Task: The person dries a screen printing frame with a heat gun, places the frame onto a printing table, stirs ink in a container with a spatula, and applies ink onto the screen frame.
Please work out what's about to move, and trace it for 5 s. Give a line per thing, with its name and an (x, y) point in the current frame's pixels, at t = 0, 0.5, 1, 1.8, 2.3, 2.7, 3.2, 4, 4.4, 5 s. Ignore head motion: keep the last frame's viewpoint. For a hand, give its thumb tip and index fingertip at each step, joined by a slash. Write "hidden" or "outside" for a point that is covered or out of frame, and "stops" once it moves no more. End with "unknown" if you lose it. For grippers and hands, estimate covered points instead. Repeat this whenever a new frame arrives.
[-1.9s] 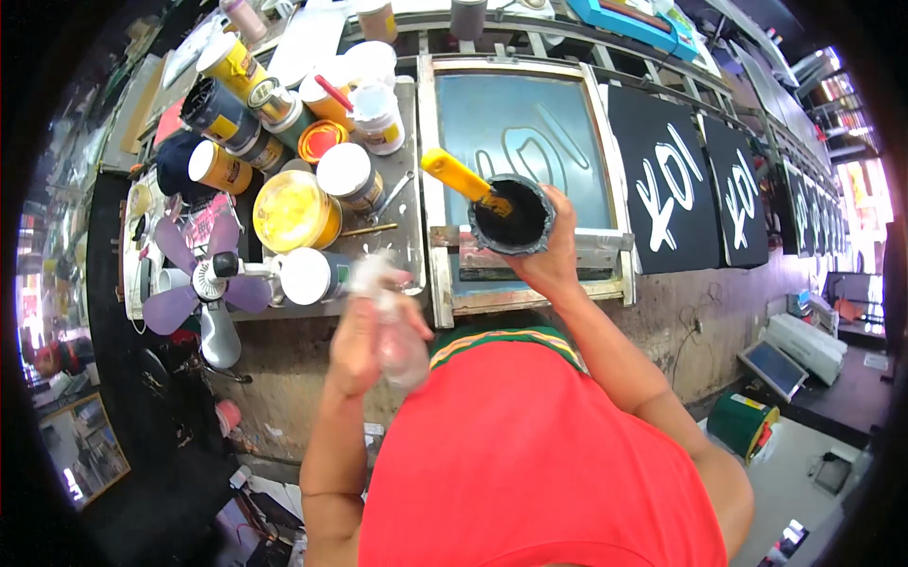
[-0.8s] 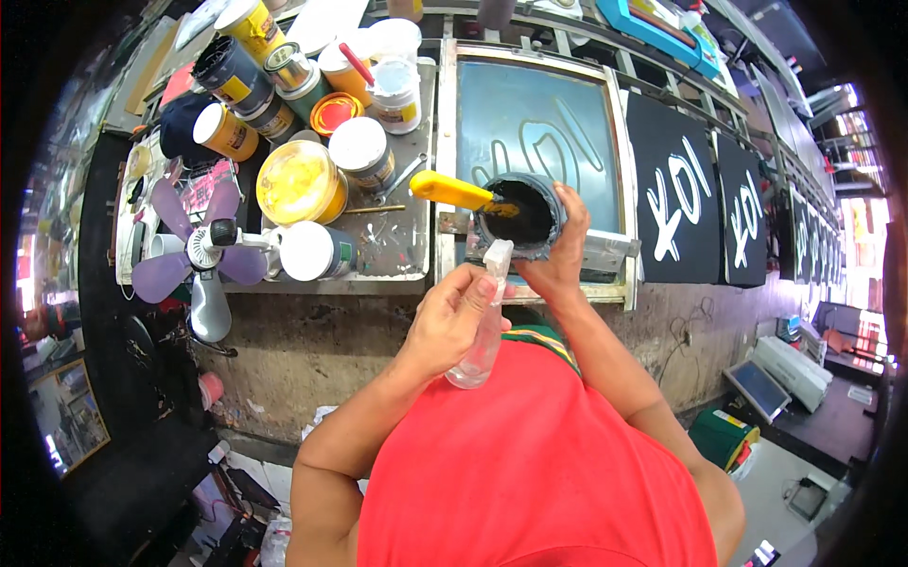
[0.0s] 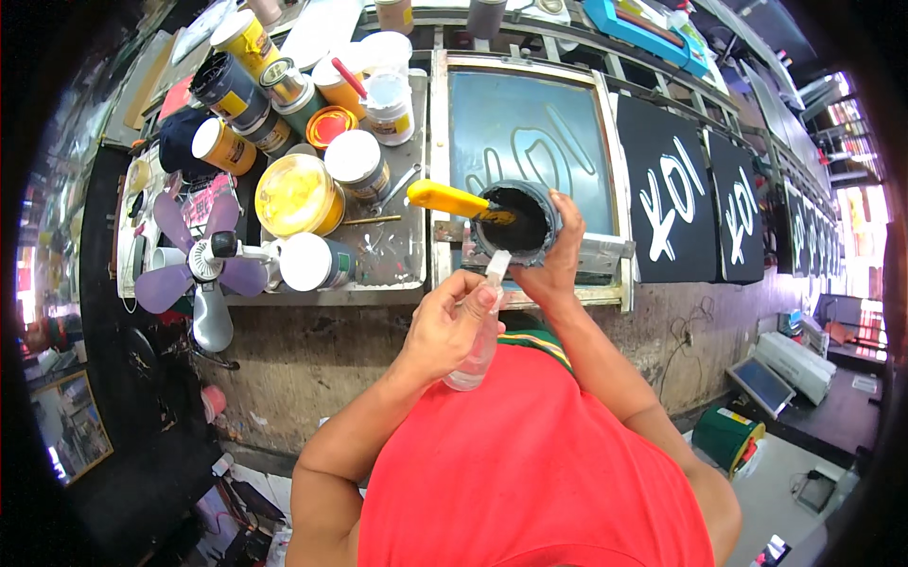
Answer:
dark gray ink container: (515, 221) (518, 218) (520, 219) (529, 223) (526, 226) (554, 206) (568, 227) (537, 218) (531, 222) (575, 210)
yellow-handled spatula: (460, 203) (462, 198) (464, 200) (488, 195) (471, 222) (534, 161) (554, 172) (561, 246) (575, 246) (576, 302)
clear spray bottle: (478, 326) (475, 323) (478, 323) (485, 331) (476, 333) (374, 275) (258, 198) (280, 194) stops
left hand: (489, 286)/(494, 290) (489, 280)/(494, 283) (491, 282)/(494, 288) (503, 288)/(503, 295) (503, 292)/(502, 298) (379, 258)/(359, 217) (275, 177)/(232, 181) (557, 347)/(545, 345) (543, 342)/(527, 344) (609, 332)/(589, 280)
right hand: (507, 237)/(557, 192) (507, 235)/(560, 189) (510, 236)/(563, 192) (504, 245)/(562, 201) (504, 244)/(567, 199) (515, 230)/(574, 199) (534, 243)/(586, 212) (507, 243)/(575, 187) (509, 252)/(570, 186) (547, 234)/(611, 175)

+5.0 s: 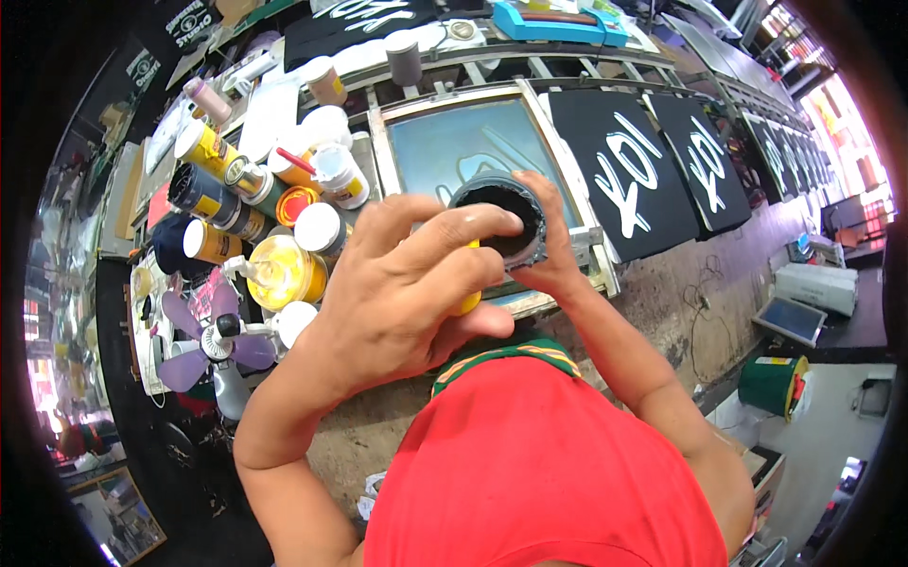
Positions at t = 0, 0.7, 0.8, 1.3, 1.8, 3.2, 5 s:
dark gray ink container: (504, 215) (537, 175) (537, 173) (553, 173) (549, 170) (461, 271) (490, 272)
yellow-handled spatula: (468, 291) (532, 201) (541, 187) hidden hidden (421, 271) hidden
left hand: (510, 308)/(475, 268) (463, 208)/(475, 190) (476, 229)/(489, 214) (480, 196)/(485, 192) (477, 199)/(477, 203) (352, 258)/(387, 309) (439, 243)/(440, 299)
right hand: (490, 245)/(521, 172) (516, 198)/(571, 128) (517, 195)/(574, 126) (519, 189)/(576, 124) (518, 191)/(575, 125) (451, 294)/(465, 232) (464, 299)/(490, 229)

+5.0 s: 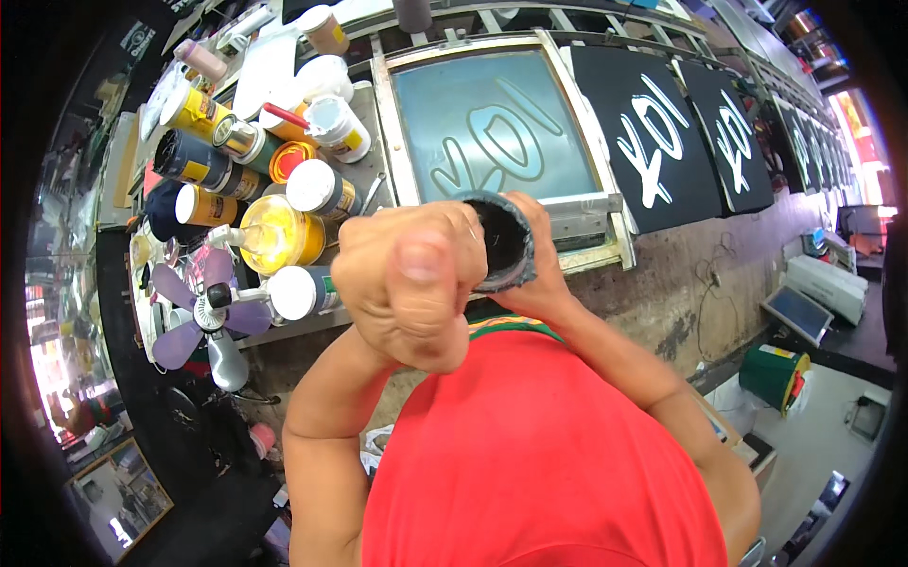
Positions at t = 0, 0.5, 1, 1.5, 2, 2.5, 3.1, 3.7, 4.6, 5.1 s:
dark gray ink container: (498, 241) (513, 228) (530, 173) (545, 128) (522, 130) (604, 101) (676, 76) (713, 81) (768, 13) outside
yellow-handled spatula: hidden (486, 235) (527, 175) (549, 151) (498, 153) (628, 50) (748, 82) (783, 50) (744, 30) (736, 26)
left hand: (426, 238)/(432, 295) (552, 276)/(493, 232) (450, 255)/(458, 237) (443, 226)/(463, 189) (386, 218)/(416, 195) (510, 174)/(580, 59) (636, 180)/(699, 83) (631, 112)/(698, 37) (783, 14)/(782, 7) (724, 27)/(704, 42)
right hand: (468, 268)/(501, 194) (500, 258)/(528, 183) (528, 214)/(551, 126) (548, 176)/(564, 84) (555, 161)/(558, 74) (573, 131)/(626, 32) (631, 102)/(718, 22) (664, 96)/(750, 27) unknown

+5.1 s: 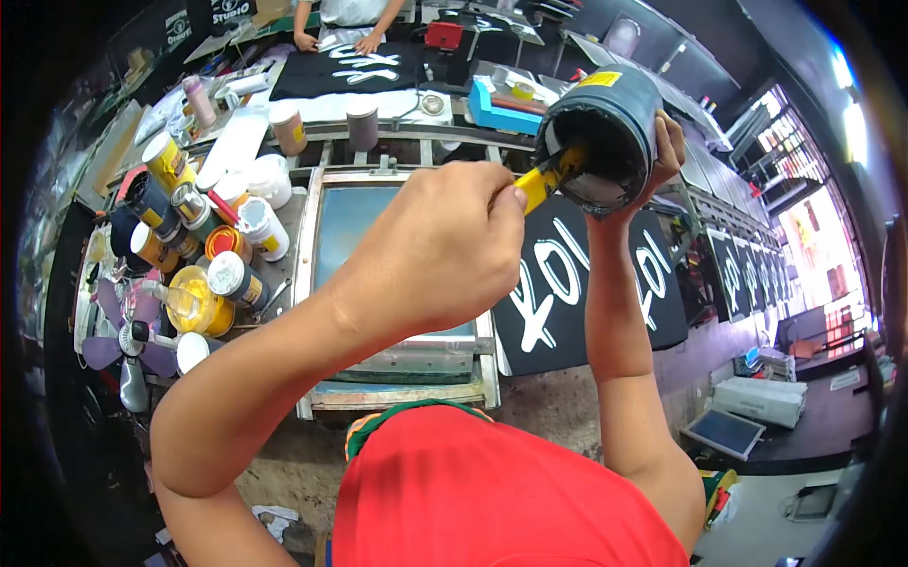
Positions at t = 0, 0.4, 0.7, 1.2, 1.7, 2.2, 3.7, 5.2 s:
dark gray ink container: (602, 136) (570, 147) (529, 161) (488, 188) (507, 218) (498, 220) (577, 104) (469, 165)
yellow-handled spatula: (539, 181) (518, 194) (470, 199) (403, 207) (380, 174) (339, 176) (479, 71) (402, 183)
left hand: (511, 188)/(500, 206) (491, 205)/(493, 236) (436, 204)/(451, 224) (368, 212)/(380, 228) (360, 178)/(363, 170) (315, 179)/(316, 172) (469, 92)/(488, 63) (380, 186)/(387, 198)
right hand: (585, 126)/(655, 119) (556, 142)/(612, 126) (512, 164)/(564, 140) (466, 209)/(509, 189) (483, 236)/(522, 226) (479, 242)/(516, 217) (549, 105)/(615, 76) (463, 179)/(500, 156)

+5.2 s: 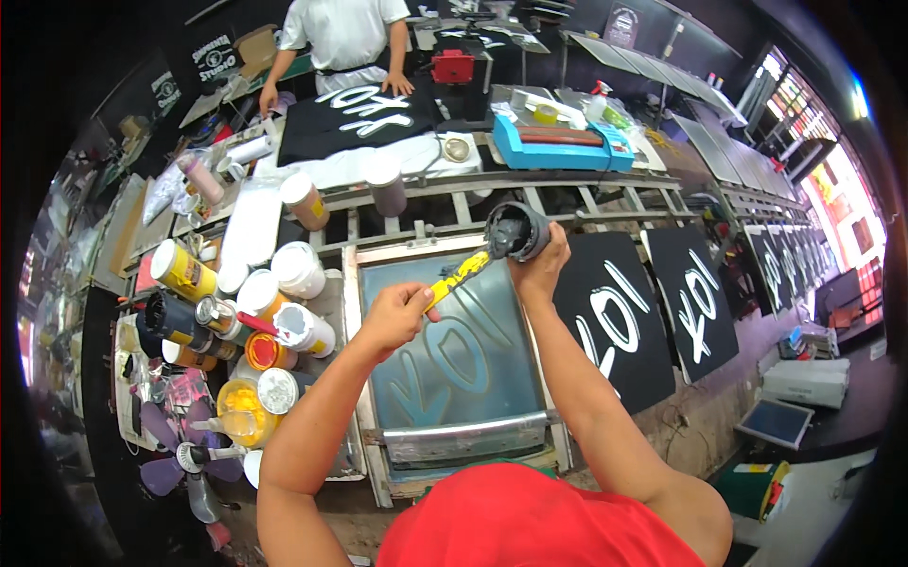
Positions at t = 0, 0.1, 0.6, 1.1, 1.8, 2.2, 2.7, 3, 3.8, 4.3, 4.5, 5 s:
dark gray ink container: (518, 232) (498, 232) (470, 246) (453, 242) (458, 247) (459, 247) (450, 251) (452, 251) (462, 265) (447, 260) (451, 271) (469, 264)
yellow-handled spatula: (454, 278) (432, 277) (385, 299) (377, 288) (384, 294) (377, 296) (357, 306) (367, 316) (379, 294) (406, 296) (421, 316) (416, 311)
left hand: (431, 287)/(439, 295) (408, 285)/(415, 297) (361, 307)/(367, 319) (355, 294)/(357, 291) (366, 311)/(368, 302) (360, 316)/(362, 307) (337, 326)/(339, 314) (345, 339)/(346, 328) (351, 308)/(353, 295) (379, 316)/(383, 314) (399, 324)/(403, 331) (386, 323)/(399, 326)
right hand: (512, 248)/(551, 220) (498, 247)/(530, 214) (499, 249)/(483, 221) (477, 232)/(463, 214) (490, 247)/(468, 216) (493, 251)/(468, 222) (480, 238)/(448, 223) (485, 242)/(453, 224) (477, 282)/(469, 235) (472, 265)/(456, 229) (473, 275)/(456, 244) (485, 283)/(484, 239)

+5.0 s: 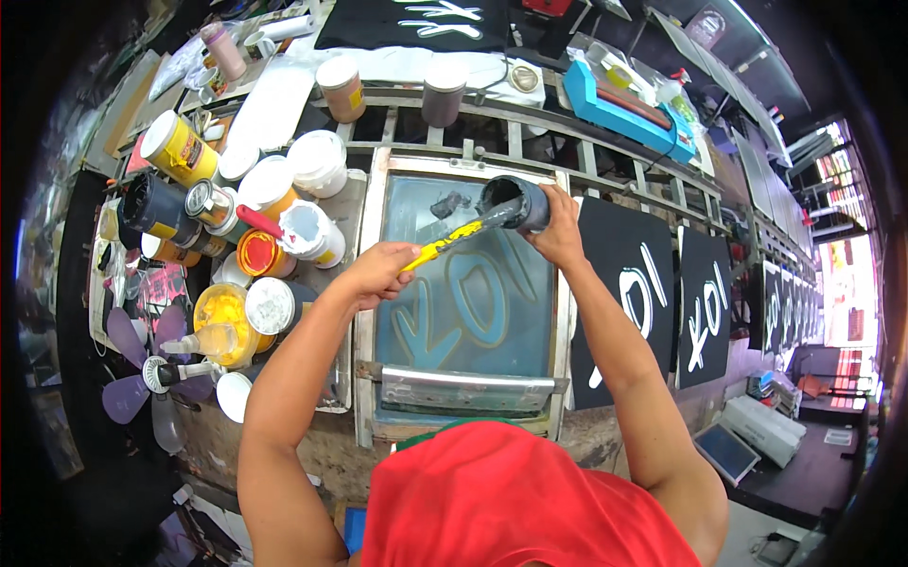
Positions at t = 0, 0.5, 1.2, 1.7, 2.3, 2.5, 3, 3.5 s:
dark gray ink container: (516, 203) (537, 192) (556, 214) (584, 204) (571, 200) (575, 200) (590, 201) (590, 197)
yellow-handled spatula: (451, 240) (427, 199) (403, 205) (415, 192) (392, 225) (395, 228) (389, 226) (403, 235)
left hand: (414, 246)/(426, 252) (400, 218)/(401, 214) (360, 217)/(358, 206) (364, 202)/(362, 186) (361, 229)/(363, 221) (360, 234)/(365, 227) (354, 234)/(357, 227) (369, 239)/(375, 232)
right hand: (527, 228)/(541, 182) (542, 226)/(566, 184) (550, 234)/(583, 188) (570, 220)/(618, 180) (560, 219)/(602, 169) (564, 218)/(606, 169) (570, 220)/(616, 168) (575, 215)/(619, 165)

